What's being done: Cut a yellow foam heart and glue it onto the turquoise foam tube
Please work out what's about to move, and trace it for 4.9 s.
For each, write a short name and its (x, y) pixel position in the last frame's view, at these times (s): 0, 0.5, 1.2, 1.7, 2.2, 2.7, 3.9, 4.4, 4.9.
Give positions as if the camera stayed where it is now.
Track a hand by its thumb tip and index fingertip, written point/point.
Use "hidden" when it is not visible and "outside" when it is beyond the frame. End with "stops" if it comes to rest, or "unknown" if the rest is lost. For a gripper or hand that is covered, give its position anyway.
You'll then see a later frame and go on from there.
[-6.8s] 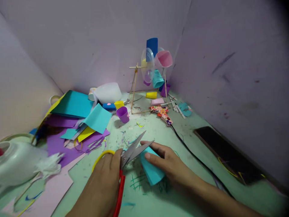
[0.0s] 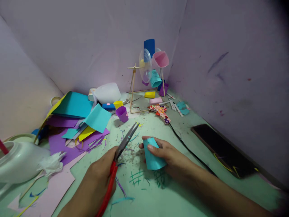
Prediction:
scissors with red and yellow handles: (116, 159) (119, 159) (124, 158) (123, 159) (124, 160) (124, 161) (103, 149) stops
turquoise foam tube: (154, 154) (154, 161) (151, 166) (151, 164) (151, 163) (153, 153) (151, 155) (144, 160) (143, 163)
right hand: (146, 147)/(142, 139) (145, 156)/(137, 145) (141, 160)/(134, 147) (141, 160)/(136, 147) (142, 159)/(139, 146) (145, 156)/(141, 139) (143, 152)/(142, 139) (141, 167)/(135, 149) (138, 173)/(134, 145)

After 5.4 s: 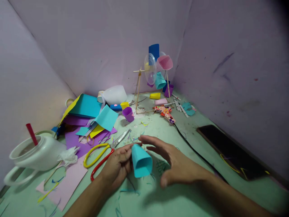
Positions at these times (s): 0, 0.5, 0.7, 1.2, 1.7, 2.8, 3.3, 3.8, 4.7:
scissors with red and yellow handles: (111, 147) (111, 147) (111, 147) (111, 147) (111, 147) (111, 147) (103, 143) (92, 144) (92, 144)
turquoise foam tube: (141, 161) (146, 161) (146, 161) (141, 160) (144, 159) (216, 138) (198, 139) (182, 140) (167, 148)
left hand: (138, 151)/(142, 144) (144, 161)/(140, 145) (143, 164)/(140, 146) (145, 165)/(145, 152) (142, 164)/(145, 152) (145, 171)/(142, 152) (102, 150)/(99, 142) (161, 157)/(160, 140) (138, 149)/(137, 136)
right hand: (154, 182)/(140, 139) (144, 164)/(138, 148) (143, 163)/(135, 147) (144, 163)/(142, 148) (159, 153)/(152, 138) (195, 134)/(198, 129) unknown

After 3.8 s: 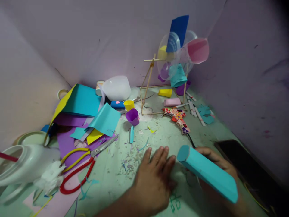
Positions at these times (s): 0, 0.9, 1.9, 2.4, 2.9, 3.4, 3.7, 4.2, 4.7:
turquoise foam tube: (208, 172) (180, 169) (177, 165) (178, 167) (177, 167) (167, 162) (169, 145) (169, 134) (165, 138)
purple foam tube: (133, 117) (133, 117) (133, 117) (133, 117) (133, 117) (133, 117) (136, 114) (148, 135) (145, 137)
left hand: (173, 183)/(171, 157) (143, 164)/(141, 145) (128, 164)/(132, 159) (132, 156)/(138, 156) (114, 188)/(105, 197) (131, 140)/(133, 139) (132, 119)/(137, 117) (144, 142)/(148, 141) (156, 145)/(147, 126)
right hand: (192, 162)/(191, 156) (175, 169)/(175, 163) (175, 167)/(175, 163) (175, 168)/(175, 163) (174, 168)/(175, 164) (169, 162)/(167, 158) (177, 142)/(167, 141) (169, 158)/(163, 128) (155, 148)/(163, 139)

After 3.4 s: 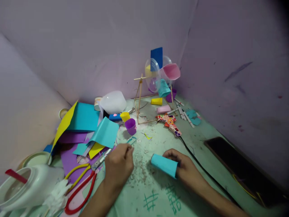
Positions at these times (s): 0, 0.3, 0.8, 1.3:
turquoise foam tube: (164, 165) (164, 148) (163, 139) (160, 143)
purple foam tube: (131, 126) (133, 124) (148, 142) (146, 144)
left hand: (131, 148)/(132, 147) (130, 129)/(134, 127) (142, 148)/(146, 147) (153, 150)/(144, 134)
right hand: (166, 165)/(164, 161) (170, 146)/(162, 146) (164, 160)/(157, 134) (152, 154)/(159, 144)

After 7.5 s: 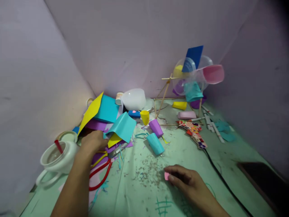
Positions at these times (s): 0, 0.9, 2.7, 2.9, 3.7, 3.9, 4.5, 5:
small pink foam heart: (167, 176) (166, 176) (195, 150) (210, 150) (213, 200) (219, 193) outside (243, 216)
small notched yellow foam sheet: (114, 140) (114, 140) hidden (185, 205) (178, 197) (179, 193) (178, 195) outside
small folded turquoise foam sheet: (122, 127) (117, 113) (109, 104) stops
left hand: (110, 138)/(104, 139) (102, 121)/(105, 121) unknown
right hand: (165, 175)/(161, 174) (165, 175)/(162, 174) (193, 151)/(192, 146) (210, 151)/(209, 144) (213, 196)/(208, 191) (222, 196)/(215, 187) outside/(223, 215) outside/(238, 205)

